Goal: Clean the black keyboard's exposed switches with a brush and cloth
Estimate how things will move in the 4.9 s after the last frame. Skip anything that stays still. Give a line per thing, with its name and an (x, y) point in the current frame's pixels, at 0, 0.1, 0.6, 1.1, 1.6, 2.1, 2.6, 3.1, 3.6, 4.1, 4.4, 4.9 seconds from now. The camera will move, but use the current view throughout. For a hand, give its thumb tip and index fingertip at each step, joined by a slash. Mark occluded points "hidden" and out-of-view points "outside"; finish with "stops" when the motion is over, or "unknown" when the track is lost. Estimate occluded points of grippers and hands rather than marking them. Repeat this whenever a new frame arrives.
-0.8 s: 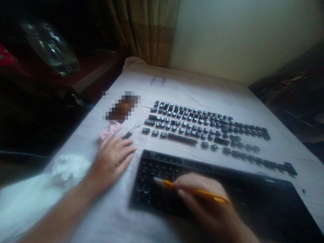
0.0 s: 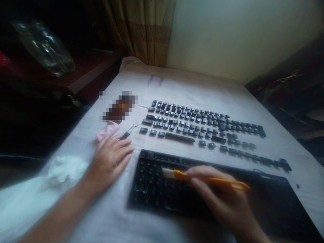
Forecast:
orange-handled cleaning brush: (205, 180) (205, 181) (197, 184) (196, 185) (195, 183) (209, 176) (203, 180) (206, 180) (208, 180) (205, 179) (226, 182) (217, 190)
left hand: (128, 155)/(134, 149) (128, 155)/(134, 148) (129, 155)/(134, 148) (129, 155)/(134, 149) (129, 155)/(134, 149) (129, 156)/(134, 149) (130, 157)/(134, 148) (130, 156)/(134, 149) (130, 156)/(134, 148) (130, 156)/(134, 149) (130, 156)/(136, 149) (133, 159)/(138, 151)
right hand: (192, 177)/(187, 178) (192, 178)/(188, 179) (188, 181)/(182, 186) (186, 182)/(181, 187) (187, 182)/(182, 185) (201, 176)/(196, 177) (193, 180)/(189, 183) (197, 181)/(192, 185) (197, 180)/(193, 183) (195, 178)/(191, 180) (211, 179)/(207, 179) (206, 186)/(202, 192)

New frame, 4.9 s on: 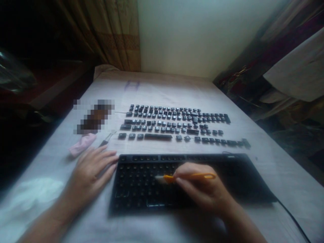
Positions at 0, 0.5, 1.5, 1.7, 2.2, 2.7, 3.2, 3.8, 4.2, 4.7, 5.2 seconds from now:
orange-handled cleaning brush: (186, 178) (185, 178) (204, 166) (203, 162) (192, 172) (192, 171) (214, 164) (218, 179) (205, 182) (203, 181) (202, 180)
left hand: (113, 168)/(118, 158) (114, 170)/(119, 159) (113, 171)/(118, 159) (114, 169)/(119, 158) (115, 165)/(119, 154) (116, 162)/(121, 152) stops
right hand: (178, 177)/(174, 183) (178, 178)/(175, 184) (194, 164)/(191, 165) (194, 161)/(191, 162) (185, 172)/(183, 173) (186, 172)/(183, 172) (202, 165)/(199, 163) (206, 175)/(204, 181) (194, 179)/(190, 184) stops

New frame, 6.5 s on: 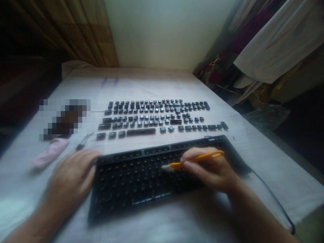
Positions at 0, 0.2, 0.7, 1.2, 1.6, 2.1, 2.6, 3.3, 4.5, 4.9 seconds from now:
orange-handled cleaning brush: (193, 161) (189, 162) (189, 163) (203, 156) (199, 157) (198, 158) (194, 160) (194, 162) (202, 160) (206, 157)
right hand: (184, 162)/(181, 167) (181, 165)/(178, 170) (183, 165)/(180, 169) (193, 158)/(191, 160) (191, 159)/(189, 163) (190, 160)/(188, 164) (187, 162)/(184, 167) (188, 164)/(185, 168) (195, 164)/(192, 167) (198, 162)/(195, 163)

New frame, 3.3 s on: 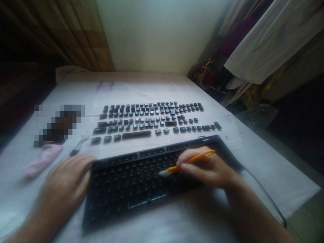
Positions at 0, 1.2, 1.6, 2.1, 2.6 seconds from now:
orange-handled cleaning brush: (187, 163) (195, 161) (199, 158) (201, 157) (197, 158)
right hand: (182, 165)/(179, 169) (189, 165)/(186, 167) (192, 162)/(189, 164) (192, 159)/(190, 161) (189, 160)/(186, 162)

